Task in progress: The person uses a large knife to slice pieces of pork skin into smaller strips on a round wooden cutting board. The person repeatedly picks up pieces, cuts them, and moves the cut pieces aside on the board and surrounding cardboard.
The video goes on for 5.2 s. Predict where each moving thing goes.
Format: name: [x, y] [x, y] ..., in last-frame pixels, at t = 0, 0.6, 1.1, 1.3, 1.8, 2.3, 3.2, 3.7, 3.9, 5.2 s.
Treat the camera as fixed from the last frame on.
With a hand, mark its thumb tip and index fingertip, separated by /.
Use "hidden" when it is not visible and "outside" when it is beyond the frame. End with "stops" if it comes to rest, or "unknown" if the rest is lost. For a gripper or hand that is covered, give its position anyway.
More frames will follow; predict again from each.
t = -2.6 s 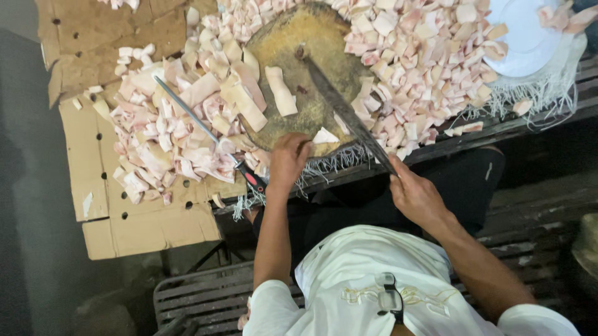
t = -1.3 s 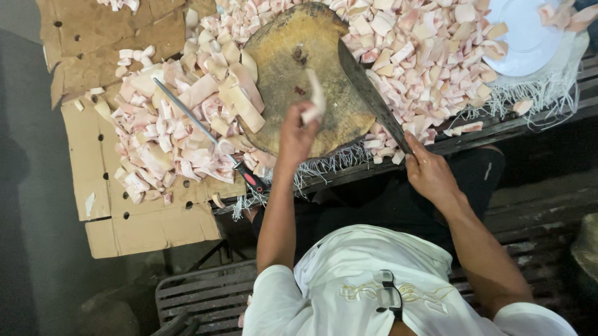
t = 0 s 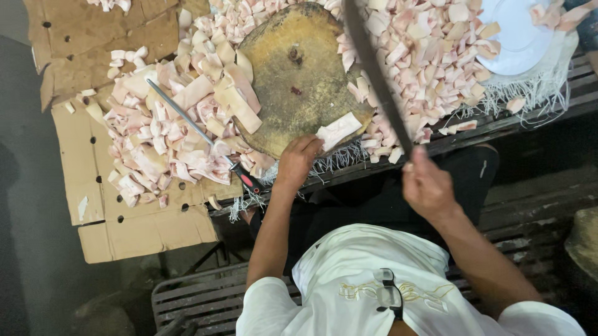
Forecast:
large machete-like knife: [381, 84] [358, 105] [398, 76] [339, 123] [352, 107] [354, 111] [379, 73] [397, 74] [406, 69] [340, 121]
pale pork skin strip: [338, 131] [336, 135] [332, 130] [330, 132] [327, 136] [330, 128] hidden hidden hidden hidden
flat rectangular pork skin strip: [243, 110] [243, 110] [243, 110] [243, 110] [243, 110] [243, 110] [243, 84] [343, 131] [341, 130] [334, 126]
left hand: [314, 151]/[320, 141] [317, 150]/[321, 141] [319, 147]/[322, 137] [317, 146]/[322, 137] [318, 147]/[315, 141] [312, 145]/[311, 136] [250, 103]/[244, 92] [332, 147]/[326, 125] [335, 147]/[323, 123] [325, 146]/[321, 131]
right hand: [408, 166]/[412, 141] [396, 167]/[396, 148] [412, 166]/[428, 145] [388, 182]/[377, 154] [391, 170]/[386, 156] [393, 171]/[392, 146] [409, 131]/[410, 103] [420, 162]/[431, 137] [418, 165]/[430, 145] [389, 169]/[384, 141]

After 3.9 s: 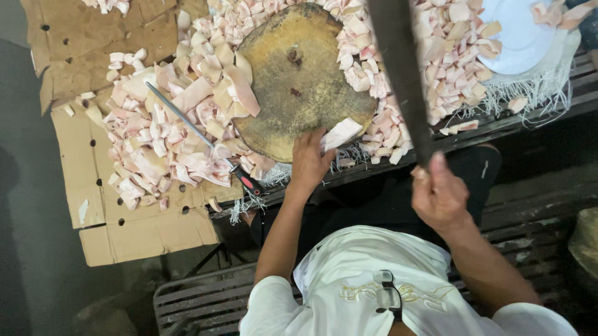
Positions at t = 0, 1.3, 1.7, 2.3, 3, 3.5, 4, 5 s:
large machete-like knife: [404, 75] [339, 126] [377, 87] [343, 124] [359, 98] [380, 95] [380, 106] [378, 90]
curved pink pork skin strip: [243, 91] [243, 91] [243, 91] [243, 91] [251, 88] [243, 94] [340, 131] [320, 140]
left hand: [334, 152]/[323, 128] [324, 151]/[320, 136] [321, 152]/[317, 138] [288, 135]/[280, 126] [266, 100]/[252, 92] [246, 101]/[242, 98] [325, 146]/[324, 133] [303, 159]/[298, 149]
right hand: [417, 169]/[429, 151] [389, 174]/[383, 146] [410, 171]/[419, 149] [393, 186]/[389, 161] [400, 150]/[397, 127] [409, 156]/[412, 132] [408, 168]/[413, 143] [410, 168]/[416, 145]

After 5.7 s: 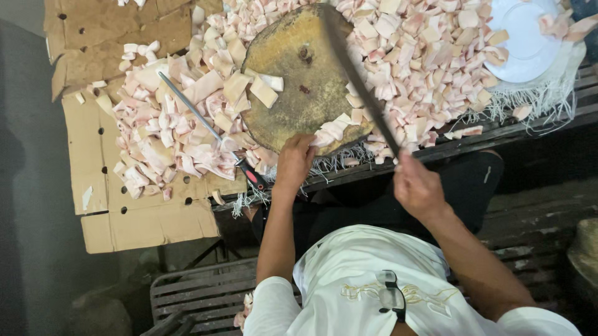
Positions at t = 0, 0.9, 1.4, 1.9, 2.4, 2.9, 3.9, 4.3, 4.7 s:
large machete-like knife: [366, 95] [360, 99] [347, 118] [339, 122] [335, 130] [343, 146] [379, 102] [378, 110] [375, 112]
long cream pork skin strip: [265, 91] [265, 91] [265, 91] [265, 91] [265, 91] [265, 91] [333, 118] [340, 114] [333, 101]
left hand: [315, 148]/[313, 137] [321, 144]/[317, 134] [325, 143]/[321, 134] [328, 140]/[321, 133] [330, 145]/[319, 130] [261, 110]/[253, 106] [334, 148]/[336, 139] [343, 127]/[332, 117] [324, 128]/[322, 108]
right hand: [397, 170]/[399, 145] [401, 169]/[403, 143] [388, 179]/[384, 151] [383, 183]/[375, 156] [383, 179]/[377, 153] [395, 192]/[388, 165] [408, 162]/[411, 137] [406, 168]/[408, 143] [403, 172]/[406, 147]

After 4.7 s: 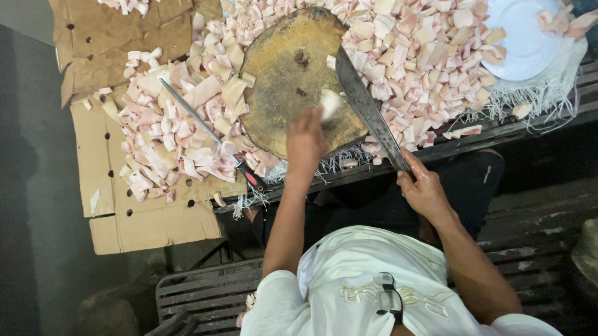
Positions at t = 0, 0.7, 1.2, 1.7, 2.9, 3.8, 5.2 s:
large machete-like knife: [372, 114] [358, 120] [349, 116] [364, 94] [335, 114] [343, 117] [340, 71]
long cream pork skin strip: [329, 104] [343, 126] [330, 136] [326, 138] [320, 140] [316, 135] hidden
left hand: [321, 131]/[318, 111] [331, 146]/[331, 126] [307, 162]/[303, 146] [310, 157]/[309, 146] [311, 155]/[312, 146] [297, 156]/[296, 145] [210, 110]/[193, 85]
right hand: [400, 174]/[403, 149] [396, 179]/[390, 151] [394, 175]/[391, 151] [394, 172]/[397, 150] [376, 177]/[373, 155] [383, 179]/[380, 154] [352, 93]/[351, 73]

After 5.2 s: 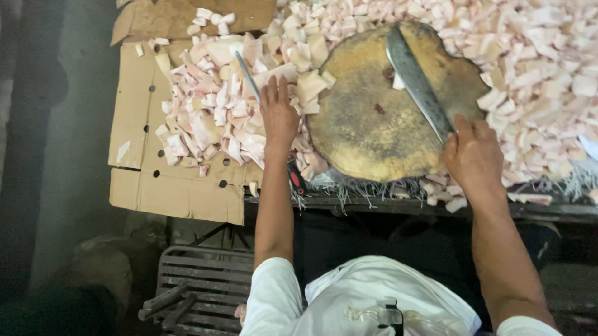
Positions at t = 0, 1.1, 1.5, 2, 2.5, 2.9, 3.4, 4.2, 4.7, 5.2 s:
large machete-like knife: [428, 103] [437, 101] [437, 101] [437, 101] [437, 101] [437, 101] [446, 117] [374, 99] [399, 95] [414, 157]
honing steel with red and black handle: [265, 110] [265, 110] [265, 110] [265, 110] [265, 110] [265, 110] [265, 110] [278, 121] [282, 139] [420, 141]
handful of pork skin strips: [280, 77] [229, 46] [304, 88] [307, 86] [339, 88] [363, 99] [346, 104] stops
left hand: [287, 104]/[280, 76] [243, 46]/[240, 44] [296, 93]/[278, 78] [302, 81]/[275, 64] [345, 107]/[339, 84] [358, 102]/[352, 71] [317, 150]/[314, 145] [312, 163]/[301, 160] [299, 200]/[298, 200] [364, 226]/[358, 218]
right hand: [449, 135]/[454, 115] [291, 50]/[292, 38] [286, 61]/[291, 46] [282, 64]/[278, 57] [344, 92]/[345, 73] [416, 114]/[421, 97] [461, 185]/[470, 177] [376, 195]/[382, 184] [392, 197]/[395, 193] [426, 242]/[427, 233]

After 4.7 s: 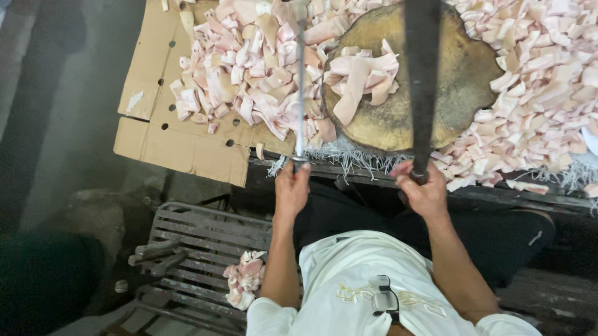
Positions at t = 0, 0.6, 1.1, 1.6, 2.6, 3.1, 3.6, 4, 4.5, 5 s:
large machete-like knife: [422, 79] [424, 145] [477, 114] [552, 123] outside outside [344, 145] outside [389, 138] [435, 134]
honing steel with red and black handle: [300, 103] [443, 115] [466, 144] [483, 172] [561, 215] [506, 178] [436, 134] [486, 159] [325, 53] [324, 55]
left hand: [309, 164]/[306, 165] [374, 189]/[369, 183] [400, 199]/[389, 195] [403, 215]/[393, 211] [433, 232]/[432, 222] [413, 212]/[412, 204] [375, 191]/[373, 193] [390, 202]/[392, 195] [326, 101]/[326, 106] [351, 108]/[331, 90]
right hand: [401, 173]/[405, 169] [425, 223]/[428, 214] [439, 216]/[440, 221] [471, 211]/[472, 206] [536, 230]/[550, 225] [522, 184]/[523, 187] [432, 198]/[443, 192] [544, 183]/[546, 188] [407, 219]/[411, 216] [429, 183]/[431, 174]

